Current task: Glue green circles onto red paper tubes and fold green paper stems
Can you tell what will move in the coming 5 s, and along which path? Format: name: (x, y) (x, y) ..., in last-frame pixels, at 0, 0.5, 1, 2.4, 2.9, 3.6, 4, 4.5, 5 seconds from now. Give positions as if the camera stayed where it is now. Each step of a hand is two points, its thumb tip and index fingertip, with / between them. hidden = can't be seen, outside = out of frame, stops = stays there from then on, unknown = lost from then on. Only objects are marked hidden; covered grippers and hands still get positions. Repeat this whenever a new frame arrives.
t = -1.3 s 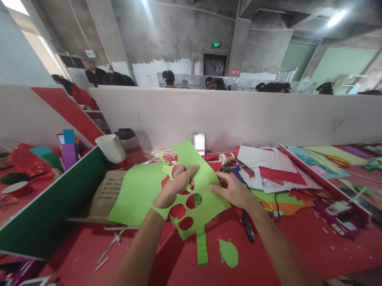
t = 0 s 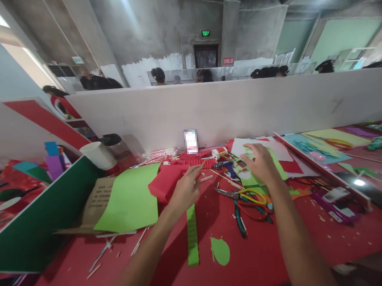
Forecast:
pleated green paper strip: (192, 233) (192, 233) (192, 233) (189, 201) (181, 186) (185, 181) (185, 179) (182, 177) (182, 165)
long smooth green paper strip: hidden (180, 178) (202, 224) (182, 224) stops
left hand: (199, 181)/(205, 168) (186, 172)/(188, 160) (201, 179)/(204, 179) (186, 218)/(186, 209) (180, 219)/(185, 207) (174, 212)/(186, 201) (178, 209)/(187, 202) (188, 164)/(188, 156) (188, 154)/(189, 151)
right hand: (243, 156)/(244, 147) (200, 179)/(200, 180) (202, 194)/(199, 187) (196, 190)/(193, 188) (189, 164)/(185, 161) (188, 163)/(185, 161) (190, 160)/(188, 157) (190, 155)/(193, 152) (189, 155)/(189, 150)

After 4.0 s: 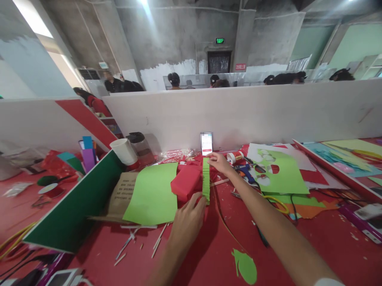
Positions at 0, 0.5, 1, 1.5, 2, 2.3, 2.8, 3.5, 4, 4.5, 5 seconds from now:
pleated green paper strip: (206, 180) (215, 176) (213, 164) (211, 167) (213, 166) (212, 167) (214, 167) (216, 168) (214, 170) stops
left hand: (199, 208)/(207, 203) (214, 165)/(213, 157) (213, 155)/(213, 152) (211, 156)/(213, 148) (213, 152)/(214, 151) (212, 152)/(212, 146) (210, 153)/(210, 150) (212, 157)/(213, 157) (210, 156)/(213, 158) (207, 159)/(214, 158) (213, 160)/(214, 160)
right hand: (208, 161)/(206, 158) (216, 155)/(217, 153) (215, 156)/(213, 151) (215, 155)/(214, 151) (216, 155)/(215, 151) (215, 156)/(213, 150) (214, 158)/(210, 150) (214, 158)/(211, 152) (213, 158)/(210, 152) (213, 157)/(210, 153) (212, 158)/(211, 157)

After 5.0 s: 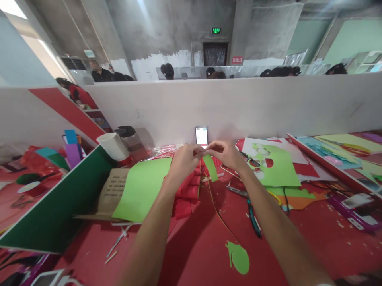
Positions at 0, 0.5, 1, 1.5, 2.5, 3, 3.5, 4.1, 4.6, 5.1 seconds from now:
pleated green paper strip: (210, 165) (215, 162) (216, 167) (199, 174) (197, 177) (197, 178) (197, 177) (218, 167) (224, 195) (224, 195)
long smooth green paper strip: (218, 212) (218, 212) (218, 212) (218, 212) (218, 212) (218, 212) (218, 212) (202, 231) (198, 213) (208, 204)
left hand: (207, 154)/(209, 154) (215, 163)/(212, 147) (210, 178)/(210, 162) (200, 200)/(205, 198) (197, 198)/(197, 195) (195, 200)/(195, 197) (199, 204)/(199, 200) (203, 207)/(205, 210) (200, 200)/(204, 197) (206, 192)/(211, 185)
right hand: (207, 152)/(206, 151) (216, 139)/(218, 142) (212, 145)/(212, 138) (203, 158)/(201, 155) (198, 159)/(196, 159) (199, 159)/(198, 160) (199, 156)/(198, 156) (220, 147)/(219, 147) (208, 163)/(208, 161) (213, 169)/(213, 165)

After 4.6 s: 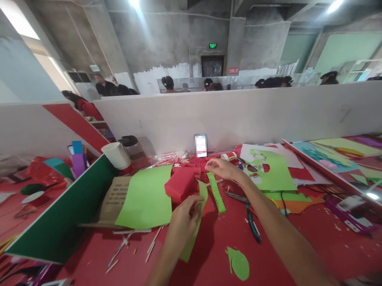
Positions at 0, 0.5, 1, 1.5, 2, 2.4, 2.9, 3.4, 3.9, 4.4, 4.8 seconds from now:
long smooth green paper strip: (198, 218) (206, 209) (215, 214) (214, 213) (216, 216) (216, 218) (213, 219) stops
left hand: (200, 206)/(204, 202) (205, 197)/(210, 190) (180, 196)/(180, 183) (195, 186)/(197, 176) (213, 179)/(215, 174) (215, 182)/(216, 180) stops
right hand: (207, 169)/(207, 168) (212, 175)/(211, 171) (214, 181)/(213, 167) (212, 182)/(210, 174) (215, 183)/(213, 183) (217, 182)/(215, 179) stops

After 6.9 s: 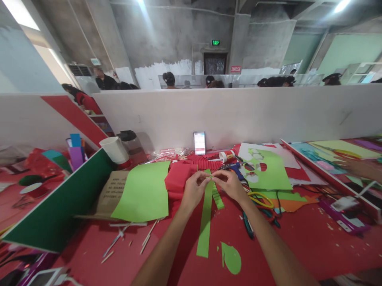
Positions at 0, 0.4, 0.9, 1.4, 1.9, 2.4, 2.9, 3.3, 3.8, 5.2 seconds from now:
long smooth green paper strip: (206, 217) (204, 215) (205, 215) (207, 217) (214, 223) (217, 226) (218, 226) (219, 227) (220, 230) (220, 222)
left hand: (210, 179)/(211, 177) (210, 178)/(211, 178) (210, 178)/(211, 179) (208, 179)/(209, 182) (209, 179)/(210, 182) (210, 177)/(210, 179) (210, 178)/(210, 180) (209, 178)/(209, 183) (209, 181)/(209, 185) (210, 179)/(211, 178)

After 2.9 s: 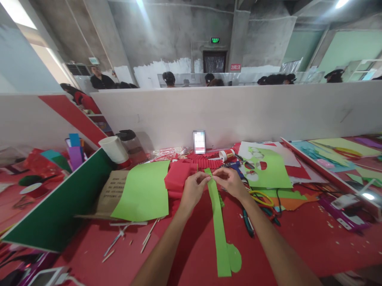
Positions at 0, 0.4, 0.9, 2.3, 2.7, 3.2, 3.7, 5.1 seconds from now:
long smooth green paper strip: (218, 225) (219, 226) (220, 229) (220, 221) (222, 221) (222, 222) (227, 220) (228, 220)

